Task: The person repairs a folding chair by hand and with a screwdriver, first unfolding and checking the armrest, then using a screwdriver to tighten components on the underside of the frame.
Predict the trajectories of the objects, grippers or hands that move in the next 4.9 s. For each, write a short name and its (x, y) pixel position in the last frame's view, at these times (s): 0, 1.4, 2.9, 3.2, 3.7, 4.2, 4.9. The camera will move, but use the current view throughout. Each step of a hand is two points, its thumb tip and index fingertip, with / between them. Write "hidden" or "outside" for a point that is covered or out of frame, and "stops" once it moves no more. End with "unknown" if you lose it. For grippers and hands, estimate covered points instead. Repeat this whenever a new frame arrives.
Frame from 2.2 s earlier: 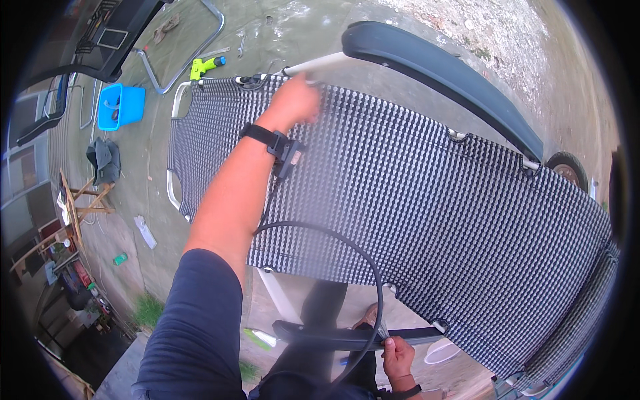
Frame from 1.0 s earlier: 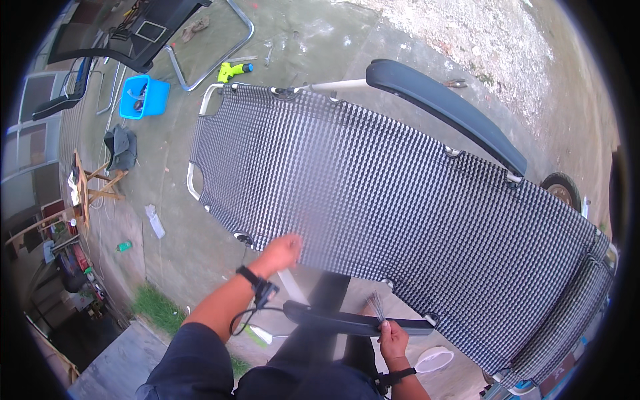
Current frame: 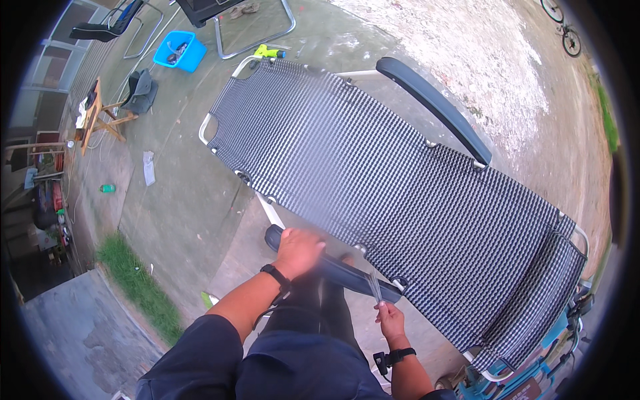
bunch of thin metal wires: (376, 289) (364, 286) (361, 286) (370, 287) hidden hidden hidden
left hand: (322, 246)/(317, 245) (324, 248)/(319, 244) (325, 251)/(321, 246) (324, 250)/(319, 246) (315, 246)/(314, 239) (287, 226)/(279, 224) (283, 226)/(279, 226)
right hand: (381, 303)/(375, 309) (370, 300)/(365, 307) (367, 300)/(362, 306) (372, 303)/(369, 307) (528, 357)/(531, 355) (534, 360)/(537, 354) (536, 352)/(532, 355)

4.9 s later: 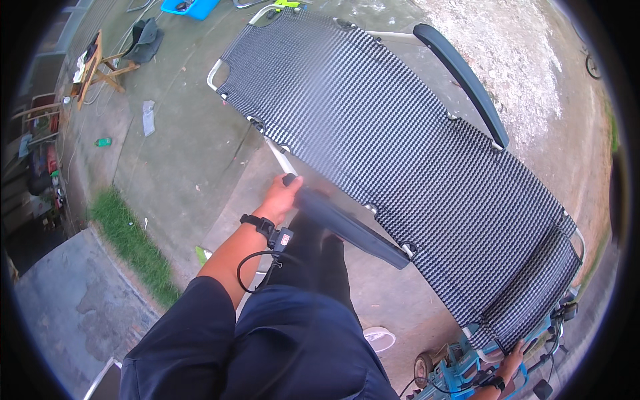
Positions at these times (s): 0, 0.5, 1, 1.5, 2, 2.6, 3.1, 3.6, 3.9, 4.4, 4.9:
black-and-white checkered folding lounge chair: (410, 164) (406, 162) (415, 166) (417, 167) (426, 172) (407, 161) (423, 171) stops
left hand: (301, 179)/(294, 178) (298, 178)/(290, 175) (290, 173)/(280, 169) (284, 172)/(269, 167) (274, 167)/(260, 164) unknown
right hand: (523, 340)/(518, 343) (520, 344)/(520, 344) (516, 353)/(517, 352) (504, 366)/(514, 356) (520, 361)/(513, 356) (521, 357)/(514, 352) (520, 361)/(514, 357) stops

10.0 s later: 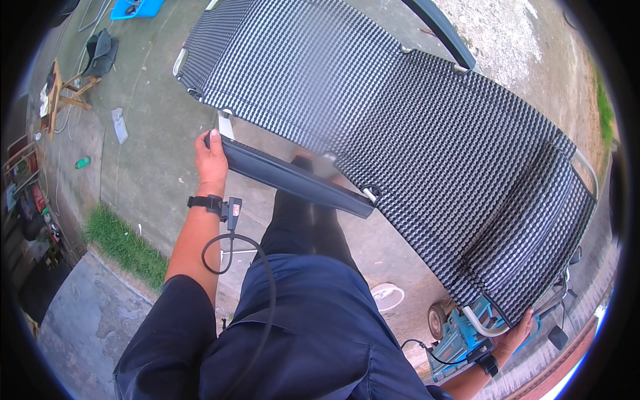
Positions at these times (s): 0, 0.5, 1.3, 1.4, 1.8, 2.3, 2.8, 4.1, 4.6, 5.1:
black-and-white checkered folding lounge chair: (369, 102) (369, 102) (368, 102) (369, 101) (370, 101) (371, 102) (371, 102) (369, 99) (373, 104) (372, 121)
right hand: (531, 311)/(527, 302) (531, 311)/(527, 302) (531, 311)/(526, 303) (531, 311)/(526, 303) (531, 310)/(526, 302) (531, 314)/(528, 304) (531, 317)/(528, 309) (529, 312)/(526, 303) (528, 311)/(521, 305) (473, 315)/(462, 309)

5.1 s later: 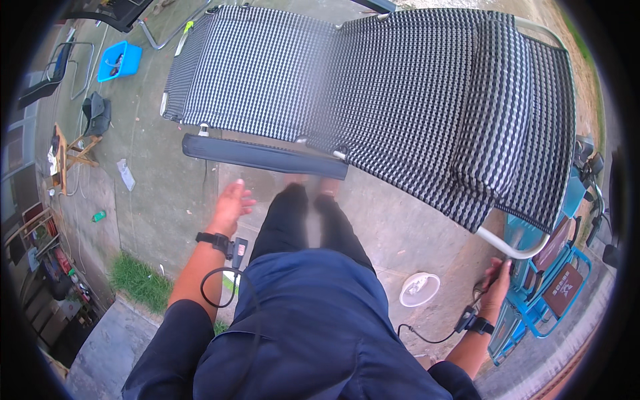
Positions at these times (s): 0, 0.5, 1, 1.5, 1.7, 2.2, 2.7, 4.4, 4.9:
bunch of thin metal wires: hidden (377, 257) (364, 286) (364, 302) (362, 303) (365, 298) (368, 297) (369, 292) (369, 289)
left hand: (240, 183)/(240, 184) (277, 226)/(277, 220) (295, 222)/(295, 219) (310, 151)/(318, 150) (303, 143)/(318, 145) (306, 142)/(323, 144) (313, 155)/(321, 150) (322, 160)/(327, 158) (323, 162)/(331, 163)
right hand: (508, 261)/(493, 260) (386, 277)/(380, 277) (368, 302)/(364, 301) (364, 316)/(360, 315) (362, 317)/(358, 316) (366, 312)/(362, 311) (369, 311)/(365, 311) (371, 306)/(367, 306) (371, 306)/(368, 305)

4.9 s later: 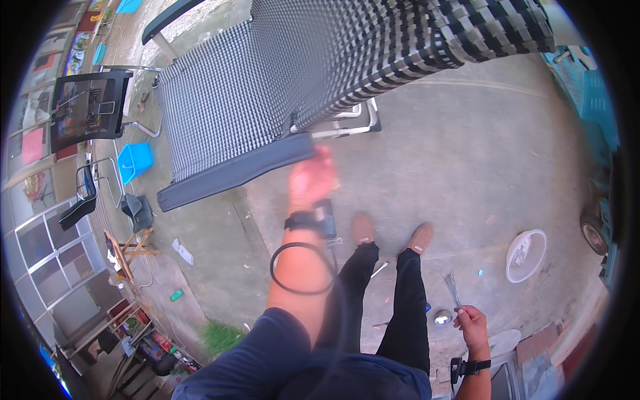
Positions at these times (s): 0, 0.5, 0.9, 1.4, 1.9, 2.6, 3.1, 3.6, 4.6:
bunch of thin metal wires: (453, 291) (453, 292) (469, 297) (513, 294) (560, 257) (583, 185) hidden hidden hidden
left hand: (302, 153)/(311, 148) (292, 153)/(300, 146) (314, 185)/(319, 186) (431, 232)/(425, 232) (496, 128)/(492, 130) (490, 80)/(485, 81) (535, 79)/(533, 85) (524, 147)/(520, 151) (472, 39)/(482, 59)
right hand: (461, 312)/(457, 313) (459, 314)/(454, 314) (472, 317)/(467, 317) (511, 317)/(506, 312) (553, 287)/(552, 278) (583, 210)/(580, 206) (588, 194)/(584, 191) (594, 169)/(590, 166) outside

